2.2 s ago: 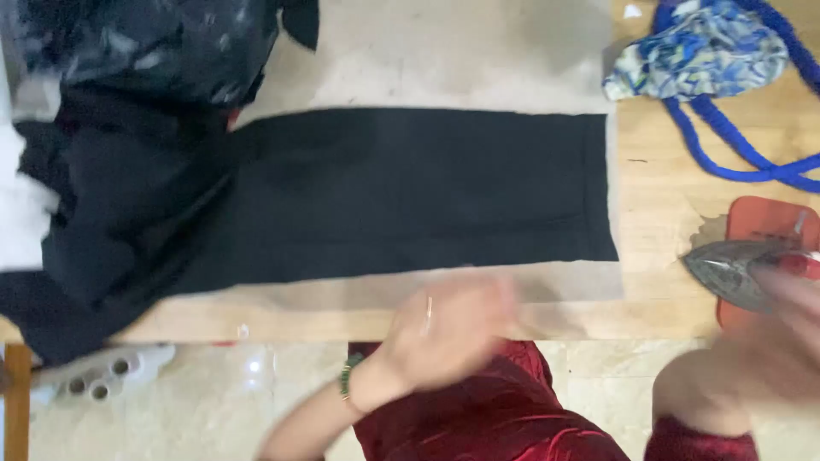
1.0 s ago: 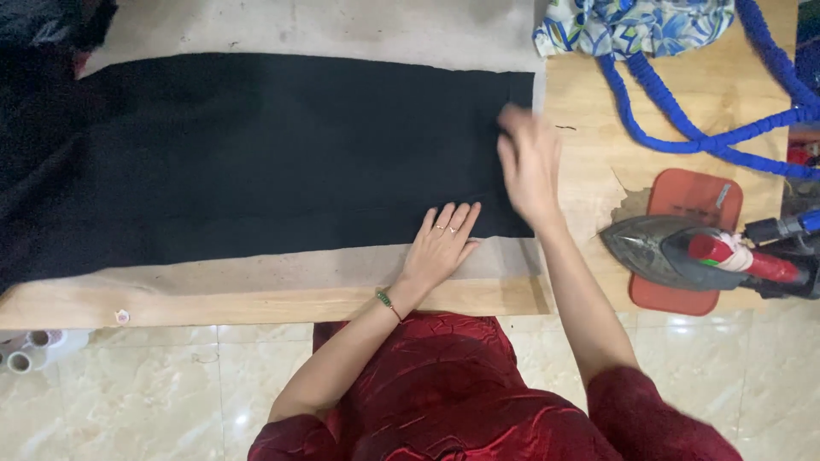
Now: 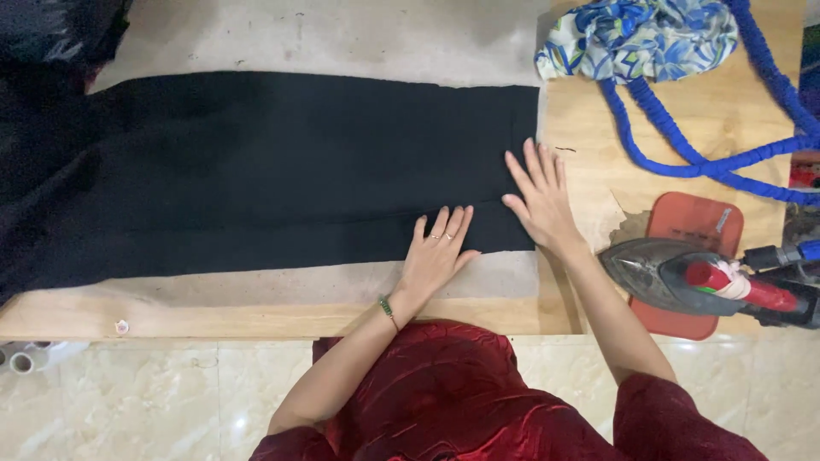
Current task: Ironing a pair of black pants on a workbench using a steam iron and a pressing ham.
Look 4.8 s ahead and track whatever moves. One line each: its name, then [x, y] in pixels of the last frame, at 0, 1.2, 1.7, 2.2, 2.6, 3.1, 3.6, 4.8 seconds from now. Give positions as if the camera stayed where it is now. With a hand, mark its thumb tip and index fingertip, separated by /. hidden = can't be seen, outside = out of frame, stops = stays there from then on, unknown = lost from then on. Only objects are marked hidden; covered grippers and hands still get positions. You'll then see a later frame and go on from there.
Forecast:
blue floral pressing cloth: [641, 38] [605, 177] [690, 153] [617, 133] [475, 174] [478, 166] [550, 171] [464, 183]
left hand: [479, 251]/[469, 208] [499, 243]/[496, 199] [610, 138]/[625, 117] unknown
right hand: [504, 195]/[508, 155] [655, 225]/[647, 224] outside [806, 280]/[792, 283] [606, 291]/[601, 280] [435, 218]/[432, 201] [632, 194]/[589, 165] [663, 284]/[709, 244]

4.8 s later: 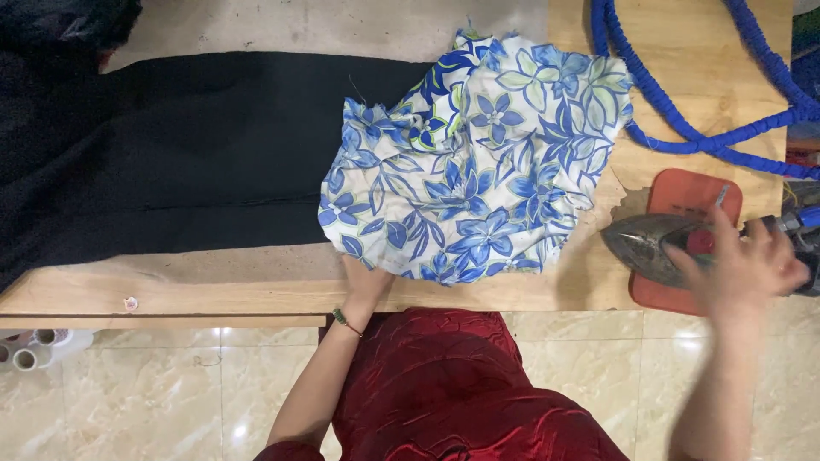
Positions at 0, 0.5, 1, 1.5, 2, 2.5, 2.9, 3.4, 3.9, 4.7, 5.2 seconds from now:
steam iron with red handle and blue hose: [705, 254] [680, 253] [544, 186] [472, 184] [464, 183] [458, 183] [454, 184] [454, 184] [456, 183] [400, 187] [417, 184]
left hand: [417, 243]/[404, 214] [409, 239]/[398, 219] [397, 230]/[389, 219] [369, 230]/[368, 225] [332, 221]/[295, 194] [293, 206]/[251, 187] [291, 212]/[246, 191] [244, 207]/[197, 188] [175, 193]/[143, 180] [149, 186]/[116, 180] [246, 177]/[236, 178]
right hand: [661, 249]/[705, 207] [675, 253]/[686, 214] [516, 199]/[530, 170] [438, 201]/[462, 173] [434, 201]/[451, 165] [427, 198]/[439, 161] [269, 150]/[245, 151] [223, 130]/[184, 125] [427, 208]/[407, 158] [349, 209]/[367, 173] [369, 205]/[386, 176]

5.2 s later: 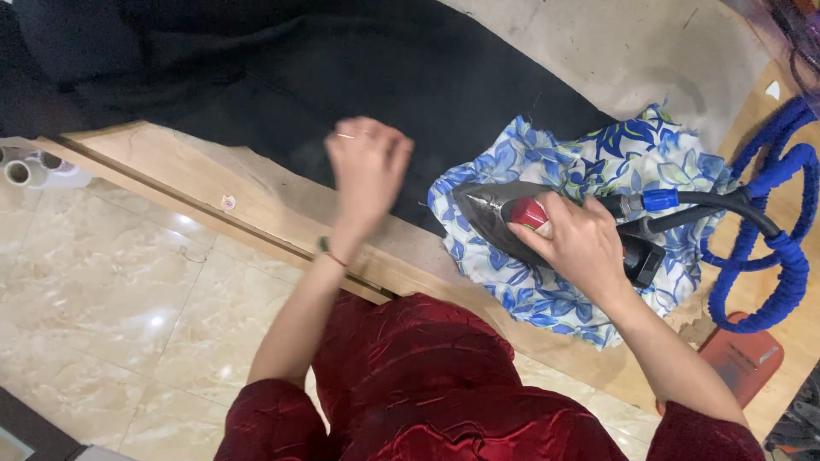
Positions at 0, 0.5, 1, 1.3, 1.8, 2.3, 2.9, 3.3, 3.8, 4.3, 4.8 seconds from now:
steam iron with red handle and blue hose: [553, 228] [574, 234] [577, 239] [549, 225] [502, 204] [528, 214] [506, 204] [444, 169] [399, 141] [450, 177] [481, 192]
left hand: [405, 142]/[396, 138] [470, 168]/[463, 172] [437, 202]/[431, 169] [397, 184]/[383, 139] [320, 143]/[306, 100] [353, 157]/[336, 118] [362, 167]/[358, 136] [309, 132]/[297, 103] [255, 108]/[256, 86] [247, 110]/[256, 86] [244, 113]/[254, 86]
right hand: [514, 230]/[542, 212] [537, 240]/[562, 217] [533, 236]/[557, 212] [498, 220]/[522, 197] [452, 194]/[486, 173] [483, 212]/[515, 189] [456, 196]/[488, 175] [383, 160]/[417, 135] [326, 122]/[365, 90] [395, 164]/[424, 132] [425, 184]/[458, 163]

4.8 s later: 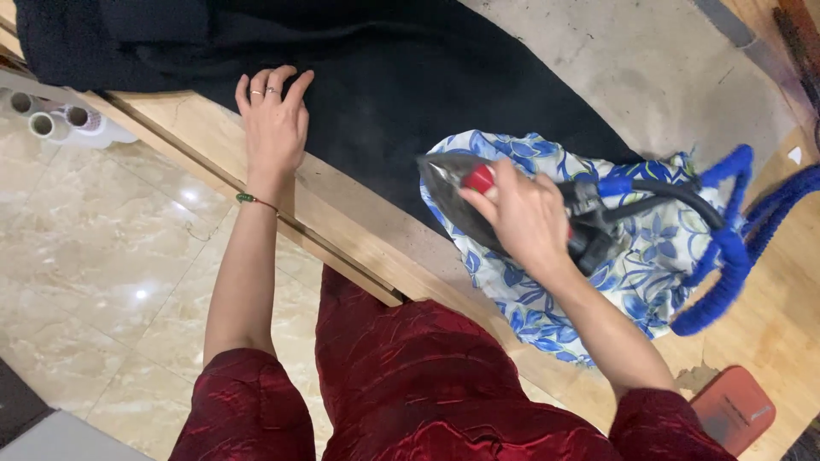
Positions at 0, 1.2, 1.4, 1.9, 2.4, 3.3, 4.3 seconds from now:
blue floral pressing cloth: [583, 241] [583, 241] [583, 241] [583, 241] [583, 241] [608, 266] [616, 263]
steam iron with red handle and blue hose: [510, 209] [565, 245] [586, 257] [593, 258] [620, 280] [641, 301] [667, 332]
left hand: [294, 98]/[308, 73] [292, 99]/[308, 73] [293, 98]/[309, 72] [300, 97]/[312, 73] [451, 166]/[449, 133] [556, 348]/[569, 341] [537, 272]/[538, 236]
right hand: [460, 192]/[495, 176] [528, 236]/[564, 220] [551, 247]/[587, 234] [544, 248]/[585, 232] [575, 261]/[601, 249] [587, 272]/[611, 257] [612, 319]/[623, 296]

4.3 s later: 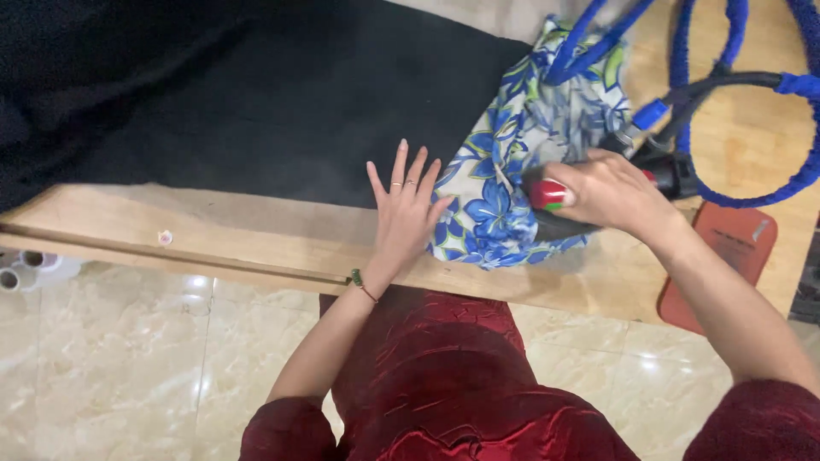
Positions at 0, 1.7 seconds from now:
steam iron with red handle and blue hose: [592, 195] [719, 262]
left hand: [455, 198]/[440, 164] [470, 250]/[476, 232]

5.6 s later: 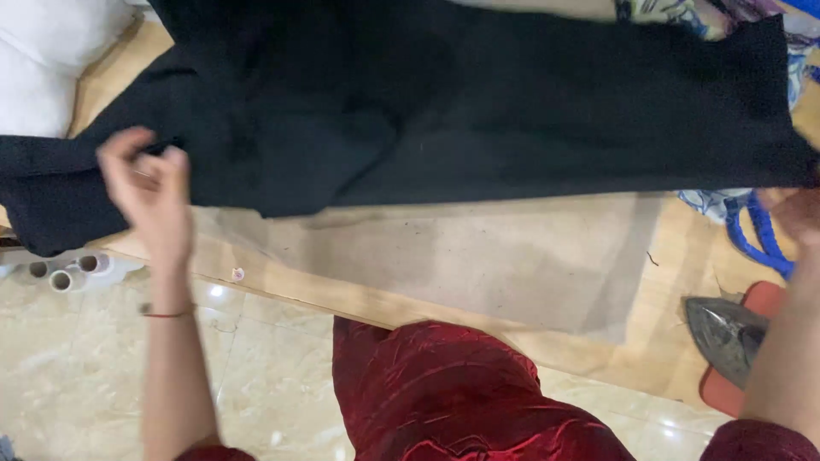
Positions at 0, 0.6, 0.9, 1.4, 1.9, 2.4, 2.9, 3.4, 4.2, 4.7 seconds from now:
black pants: [378, 115] [387, 158] stops
left hand: [172, 148]/[142, 133] [251, 240]/[237, 230] [434, 271]/[440, 238] [477, 283]/[479, 239] [345, 223]/[341, 216] [385, 251]/[361, 236] [469, 276]/[469, 229] [447, 243]/[449, 224] [404, 240]/[394, 191] [453, 280]/[453, 233]
right hand: [797, 165]/[782, 154] [743, 216]/[750, 228] [563, 168]/[551, 158] [449, 127]/[418, 117] [526, 175]/[521, 150] [619, 172]/[628, 141] [397, 179]/[376, 184] [443, 172]/[433, 146] [586, 203]/[598, 169] [601, 191]/[595, 189]

